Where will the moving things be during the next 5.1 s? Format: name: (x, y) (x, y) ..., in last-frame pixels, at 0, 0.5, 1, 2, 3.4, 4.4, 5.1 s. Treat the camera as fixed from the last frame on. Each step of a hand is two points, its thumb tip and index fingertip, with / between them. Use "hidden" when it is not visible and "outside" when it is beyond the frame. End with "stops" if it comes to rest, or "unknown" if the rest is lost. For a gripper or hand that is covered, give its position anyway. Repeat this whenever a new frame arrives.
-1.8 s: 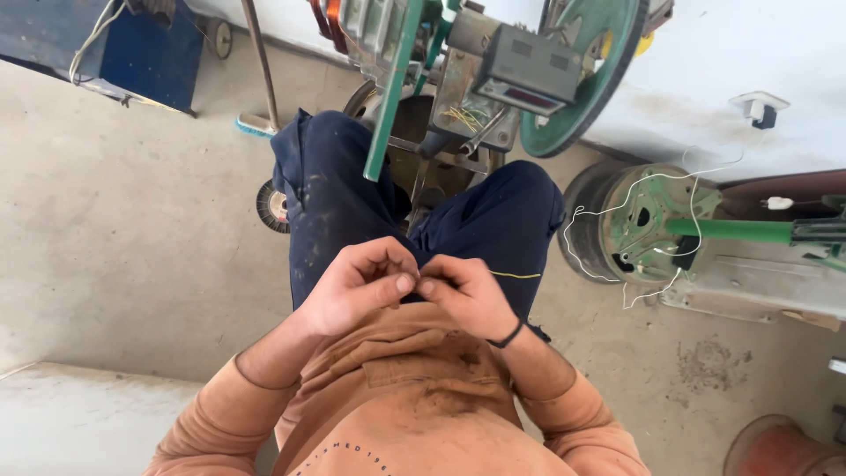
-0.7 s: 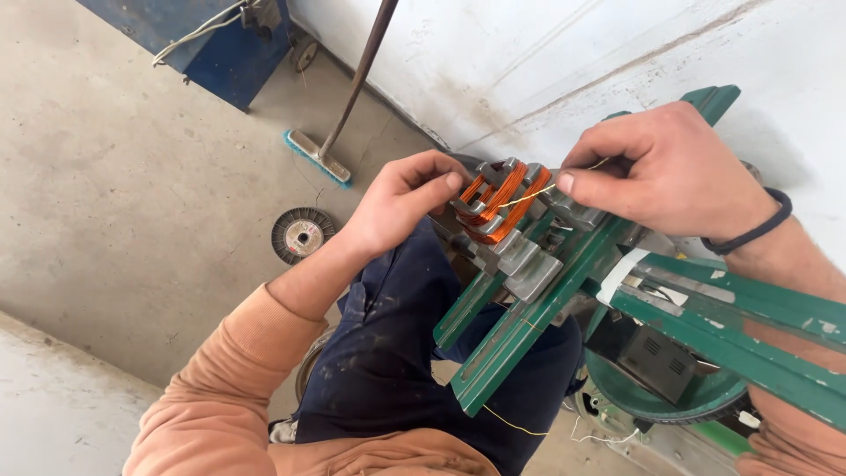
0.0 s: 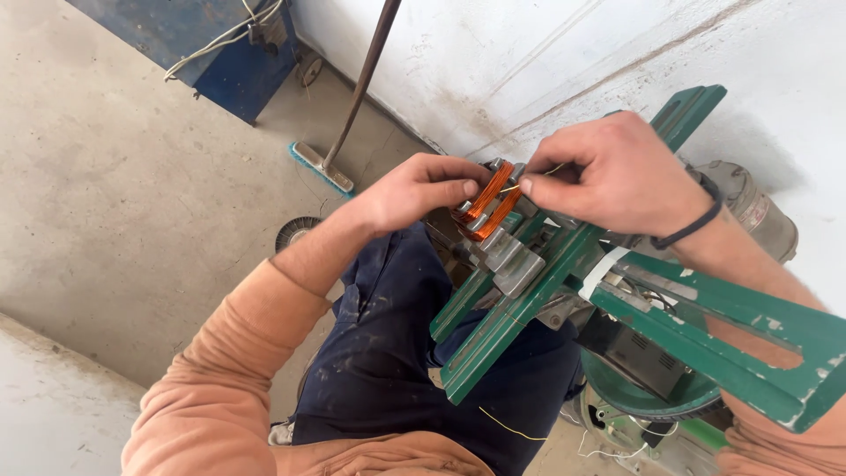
short yellow tie wire: (510, 188) (492, 188) (499, 195) (479, 181) (488, 191) (498, 191) (489, 199)
left hand: (473, 185)/(491, 181) (448, 186)/(445, 194) (476, 185)/(491, 189) (469, 176)/(472, 166) (458, 163)/(448, 159) (486, 196)/(486, 183) (476, 190)/(477, 179)
right hand: (530, 189)/(531, 176) (528, 193)/(532, 177) (523, 208)/(522, 197) (495, 203)/(501, 187) (539, 226)/(544, 215) (512, 208)/(509, 175) (511, 198)/(508, 179)

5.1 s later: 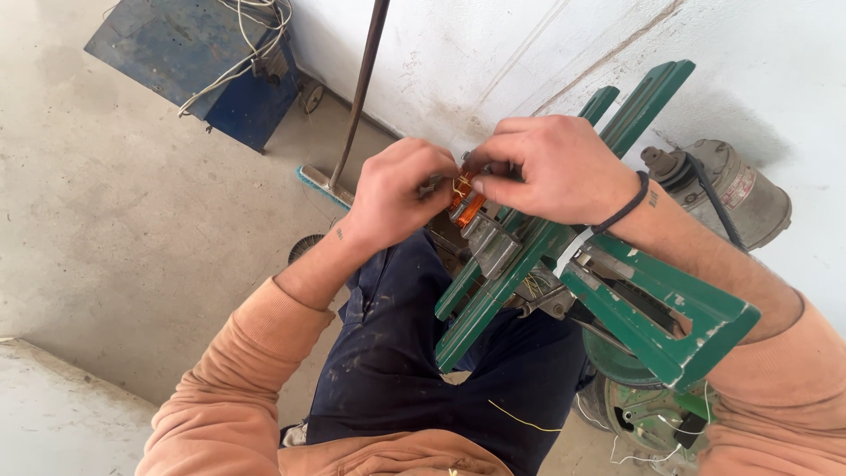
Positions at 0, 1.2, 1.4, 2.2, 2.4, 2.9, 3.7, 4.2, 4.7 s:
short yellow tie wire: (460, 188) (469, 180) (472, 182) (491, 262) stops
left hand: (451, 184)/(449, 172) (443, 198)/(457, 194) (441, 206)/(453, 207) (485, 389)/(500, 373) (470, 347)/(479, 333) (471, 331)/(475, 311) outside outside (477, 242)/(467, 237)
right hand: (481, 186)/(479, 169) (481, 158)/(490, 151) (487, 150)/(501, 146) (525, 143)/(516, 112) (664, 246)/(655, 235) (570, 450)/(576, 430) (531, 417)/(537, 412) (472, 429)/(482, 423) outside/(518, 473)

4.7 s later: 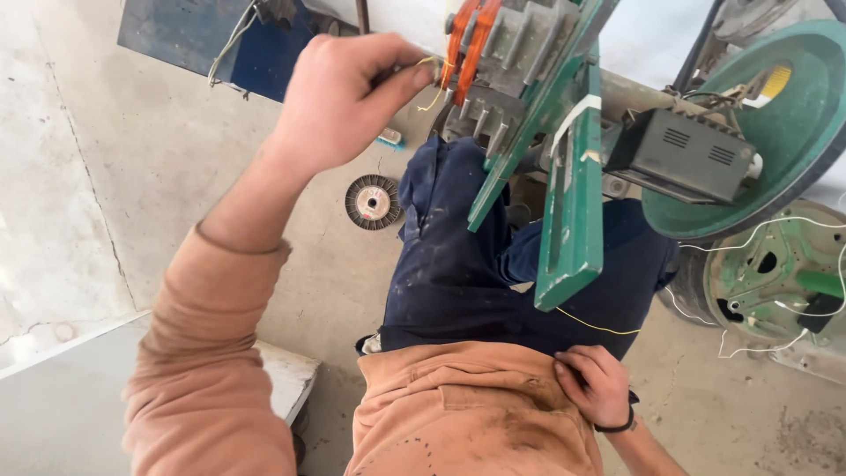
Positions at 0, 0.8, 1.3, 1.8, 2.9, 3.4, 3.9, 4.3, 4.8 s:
short yellow tie wire: (428, 62) (465, 36) (453, 76) (452, 73) (466, 73) (464, 84) (441, 76) (451, 70) (450, 80)
left hand: (427, 73)/(419, 73) (461, 51)/(457, 52) (445, 99)/(450, 62) (454, 118)/(471, 84) (462, 80)/(474, 89) (452, 108)/(483, 111) (441, 113)/(463, 108) (445, 108)/(456, 94) (441, 86)/(462, 106)
right hand: (555, 362)/(558, 354) (553, 356)/(554, 348) (553, 352)/(553, 345) (551, 354)/(551, 347) (546, 353)/(547, 347) (545, 390)/(552, 373) (512, 93)/(502, 72) (506, 66)/(502, 49) (505, 62)/(511, 49)

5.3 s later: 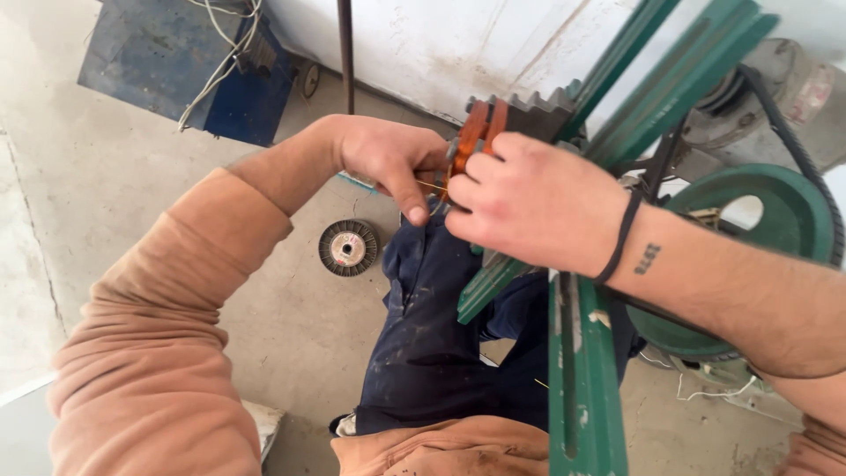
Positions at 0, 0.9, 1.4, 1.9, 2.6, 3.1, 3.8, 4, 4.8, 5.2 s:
short yellow tie wire: (431, 185) (407, 171) (419, 172) (420, 194) (436, 191) (450, 179) (444, 172) (443, 164) (461, 168) (466, 177)
left hand: (419, 224)/(430, 210) (381, 188)/(380, 183) (427, 190)/(416, 173) (413, 200)/(428, 211) (462, 201)/(462, 184) (448, 189)/(450, 178) (451, 182)/(448, 183) (436, 158)/(428, 153) (441, 153)/(430, 151) (447, 178)/(451, 173)
right hand: (485, 221)/(484, 221) (509, 171)/(518, 165) (497, 178)/(503, 160) (502, 186)/(507, 170) (465, 210)/(469, 196) (473, 186)/(483, 169) (468, 175)/(470, 158) (488, 188)/(496, 174) (516, 197)/(520, 185) (520, 209)/(518, 205)

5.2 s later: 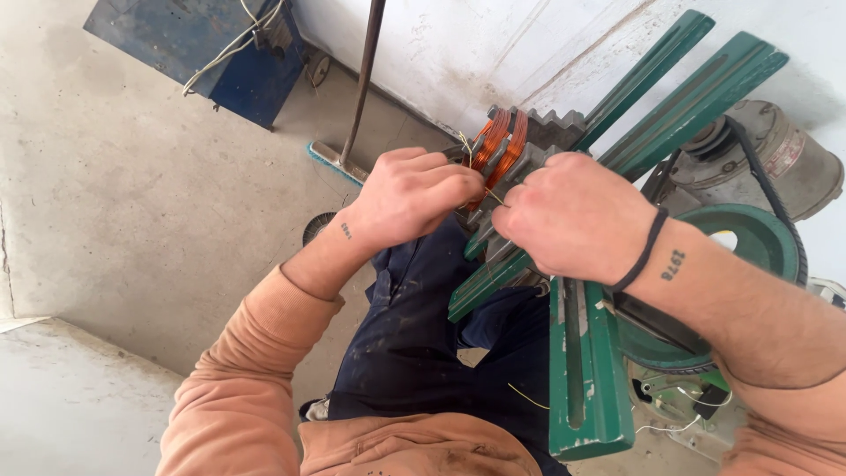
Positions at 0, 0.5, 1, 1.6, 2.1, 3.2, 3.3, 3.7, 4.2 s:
green coil winding frame with stepped formers and copper coils: (545, 212) (545, 212) (545, 212) (545, 212) (545, 212) (545, 212) (545, 212) (530, 184) (594, 293)
short yellow tie wire: (494, 197) (469, 201) (476, 201) (457, 204) (458, 197) (501, 192) (525, 191) (525, 191) hidden
left hand: (465, 195)/(472, 191) (483, 208)/(476, 177) (483, 204)/(473, 174) (463, 221)/(459, 212) (456, 209)/(453, 198) (460, 231)/(467, 228) (461, 257)/(467, 227) (442, 296)/(463, 308) (434, 278)/(440, 279)
right hand: (530, 234)/(528, 230) (502, 215)/(521, 210) (508, 210)/(527, 205) (489, 212)/(479, 185) (485, 220)/(494, 200) (526, 147)/(531, 138) (557, 161)/(566, 139) (658, 389)/(663, 387) (522, 407)/(527, 399)

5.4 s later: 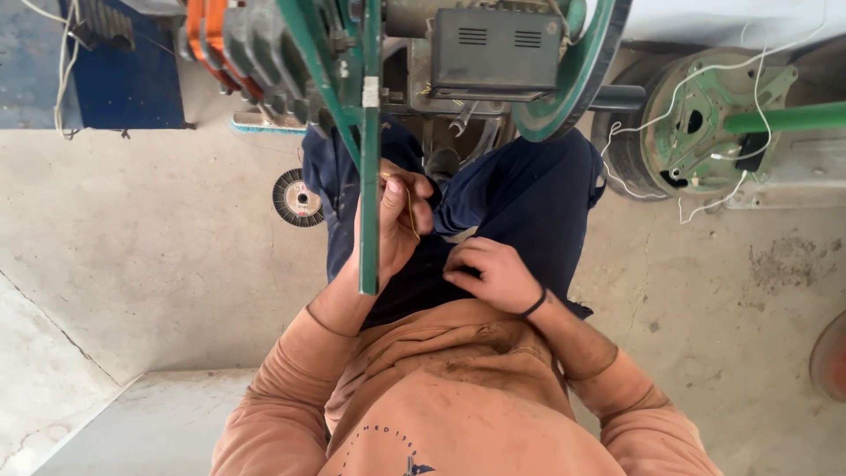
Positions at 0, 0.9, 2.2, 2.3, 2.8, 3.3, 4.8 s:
short yellow tie wire: (412, 214) (463, 216) (460, 208) (461, 210) (470, 215) hidden (460, 219)
left hand: (395, 180)/(403, 179) (459, 210)/(454, 207) (448, 201)/(447, 203) (449, 203)/(448, 203) (460, 218)/(469, 203) (453, 228)/(457, 218) (450, 223)/(449, 213)
right hand: (451, 271)/(454, 263) (468, 212)/(471, 210) (466, 217)/(472, 205) (465, 217)/(470, 207) (465, 220)/(471, 214) (463, 225)/(467, 221) (461, 224)/(464, 218)

